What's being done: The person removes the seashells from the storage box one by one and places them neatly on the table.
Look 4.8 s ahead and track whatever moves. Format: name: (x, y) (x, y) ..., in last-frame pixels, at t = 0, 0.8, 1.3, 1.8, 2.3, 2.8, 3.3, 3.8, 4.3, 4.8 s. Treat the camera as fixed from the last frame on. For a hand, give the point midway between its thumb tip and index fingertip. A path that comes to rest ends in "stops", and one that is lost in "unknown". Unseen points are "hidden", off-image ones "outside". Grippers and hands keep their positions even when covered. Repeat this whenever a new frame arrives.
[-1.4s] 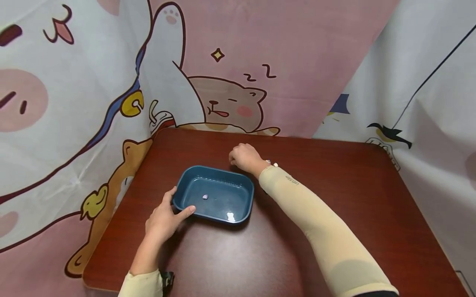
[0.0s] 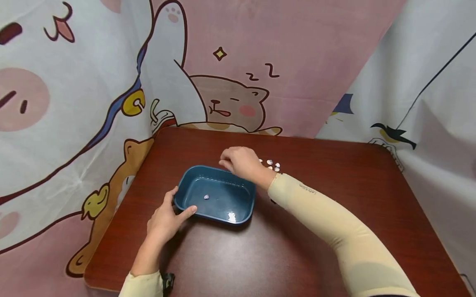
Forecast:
small pale lavender seashell: (206, 196) hidden hidden hidden hidden (212, 177) hidden hidden hidden hidden
right hand: (225, 166) (208, 209) (207, 207) (210, 205) (215, 202) (216, 177) (228, 139) (237, 131) (247, 132) (234, 152)

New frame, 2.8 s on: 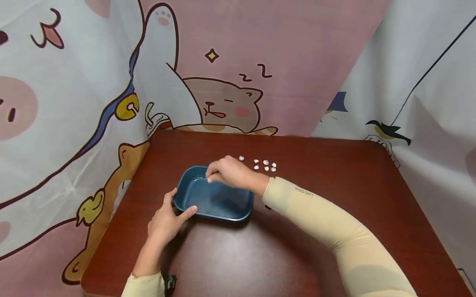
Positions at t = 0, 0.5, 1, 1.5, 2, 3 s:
right hand: (211, 179) (223, 140) (232, 132) (242, 133) (229, 153) unknown

